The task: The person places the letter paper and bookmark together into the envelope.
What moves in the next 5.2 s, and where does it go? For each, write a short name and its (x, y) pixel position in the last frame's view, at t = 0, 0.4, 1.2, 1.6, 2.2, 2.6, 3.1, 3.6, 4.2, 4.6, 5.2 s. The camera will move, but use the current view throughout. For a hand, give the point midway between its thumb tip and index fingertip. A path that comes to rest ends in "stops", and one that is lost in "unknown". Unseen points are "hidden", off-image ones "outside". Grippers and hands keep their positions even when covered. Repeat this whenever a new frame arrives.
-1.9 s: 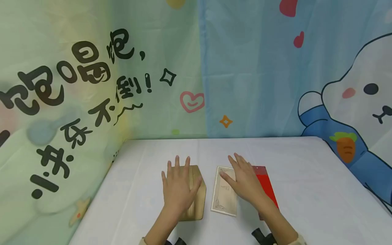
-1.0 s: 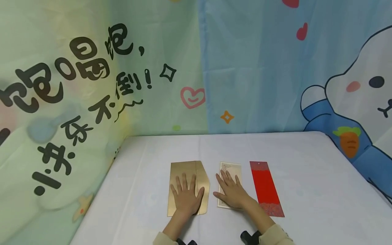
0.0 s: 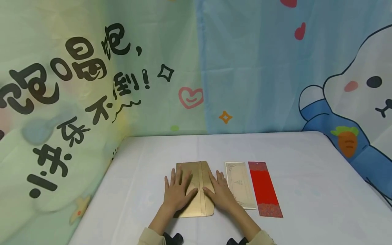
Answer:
cream letter paper: (240, 185) (240, 185) (240, 185) (240, 185) (240, 185) (240, 185) (240, 185) (240, 185) (240, 185) (238, 184) (232, 186)
right hand: (214, 177) (213, 180) (209, 179) (210, 179) (210, 178) (211, 178) (210, 178) (211, 179) (216, 178) (236, 172) (232, 178)

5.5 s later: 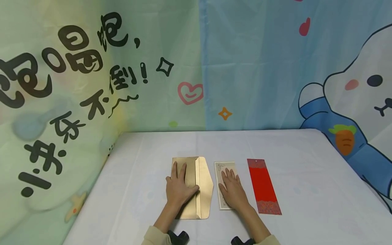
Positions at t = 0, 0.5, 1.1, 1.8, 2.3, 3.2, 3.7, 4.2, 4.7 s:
cream letter paper: (227, 185) (227, 185) (227, 185) (227, 182) (228, 183) (215, 181) (211, 187) stops
right hand: (228, 176) (231, 175) (230, 176) (229, 175) (234, 173) (225, 171) (220, 178) stops

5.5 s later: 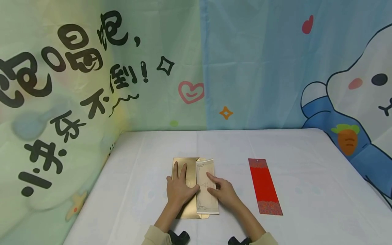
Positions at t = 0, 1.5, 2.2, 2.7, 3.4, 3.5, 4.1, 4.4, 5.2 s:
cream letter paper: (207, 186) (203, 187) (202, 187) (201, 188) (200, 189) stops
right hand: (215, 178) (210, 183) (208, 183) (210, 183) (207, 184) stops

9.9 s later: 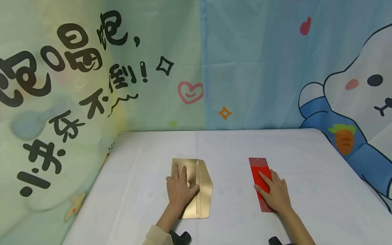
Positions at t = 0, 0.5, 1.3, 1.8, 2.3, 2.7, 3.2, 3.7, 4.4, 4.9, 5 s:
red bookmark: (264, 184) (263, 183) (263, 184) (264, 183) (235, 177) (215, 184) (212, 186) (209, 186) (209, 185) stops
right hand: (263, 177) (264, 177) (266, 176) (268, 172) (244, 169) (222, 175) (219, 178) (218, 178) (217, 177) stops

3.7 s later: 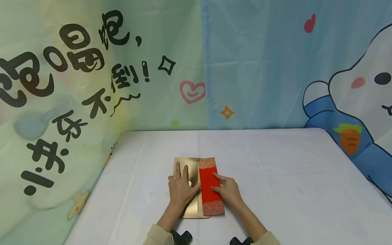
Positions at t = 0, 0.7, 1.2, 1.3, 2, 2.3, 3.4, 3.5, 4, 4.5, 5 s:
red bookmark: (211, 186) (210, 185) (208, 185) (207, 185) (206, 186) (205, 187) (202, 187) stops
right hand: (220, 178) (219, 177) (217, 177) (216, 177) (214, 179) (212, 182) (209, 185) stops

